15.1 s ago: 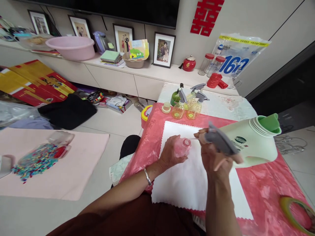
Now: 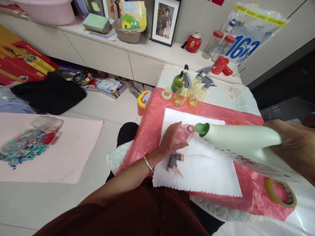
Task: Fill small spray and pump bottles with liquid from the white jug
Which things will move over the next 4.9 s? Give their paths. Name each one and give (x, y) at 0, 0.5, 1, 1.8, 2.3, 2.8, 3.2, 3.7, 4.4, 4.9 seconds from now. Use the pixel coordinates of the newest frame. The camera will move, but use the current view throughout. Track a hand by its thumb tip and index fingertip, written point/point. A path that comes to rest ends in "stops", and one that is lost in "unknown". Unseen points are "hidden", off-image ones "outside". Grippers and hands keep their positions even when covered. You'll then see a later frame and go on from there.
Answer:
grey trigger spray head with peach nozzle: (174, 161) (174, 161) (174, 161) (173, 160) (226, 161) (215, 141) (207, 126) (197, 126) (195, 127) (192, 125)
white detergent jug with green spout: hidden (252, 124) (247, 125) (239, 127) stops

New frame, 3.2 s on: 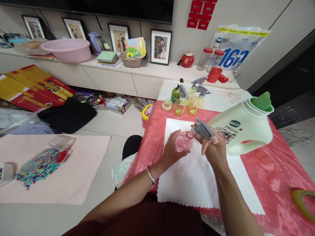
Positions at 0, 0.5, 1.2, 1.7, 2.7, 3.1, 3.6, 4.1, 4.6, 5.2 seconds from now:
grey trigger spray head with peach nozzle: (205, 130) (196, 131) (194, 133) (192, 132) (190, 131) (190, 130) (189, 131) (190, 130) (191, 128) (193, 129)
left hand: (192, 151)/(180, 131) (192, 153)/(180, 131) (192, 152)/(180, 131) (190, 153)/(180, 131) (196, 136)/(190, 134) (191, 135)/(188, 132) (186, 133)/(187, 133) (193, 138)/(187, 131) (194, 136)/(188, 132) (187, 134)/(188, 132)
right hand: (196, 134)/(196, 132) (191, 137)/(189, 132) (191, 136)/(189, 134) (189, 137)/(187, 131) (184, 135)/(190, 134) (190, 138)/(187, 137) (189, 136)/(189, 135) (186, 136)/(189, 134) (188, 139)/(187, 132) (188, 138)/(190, 133)

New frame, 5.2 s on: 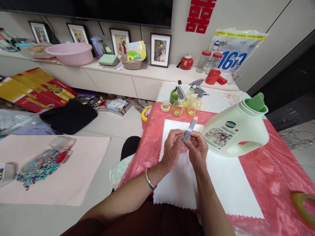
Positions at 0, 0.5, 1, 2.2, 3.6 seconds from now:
grey trigger spray head with peach nozzle: (190, 130) (189, 130) (190, 131) (190, 130) (208, 132)
left hand: (183, 134)/(185, 133) (181, 135)/(185, 133) (192, 139)/(185, 134) (184, 135)/(182, 134) (180, 161)/(178, 137)
right hand: (185, 139)/(187, 134) (183, 138)/(187, 135) (183, 139)/(186, 134) (184, 139)/(185, 133) (199, 142)/(198, 138)

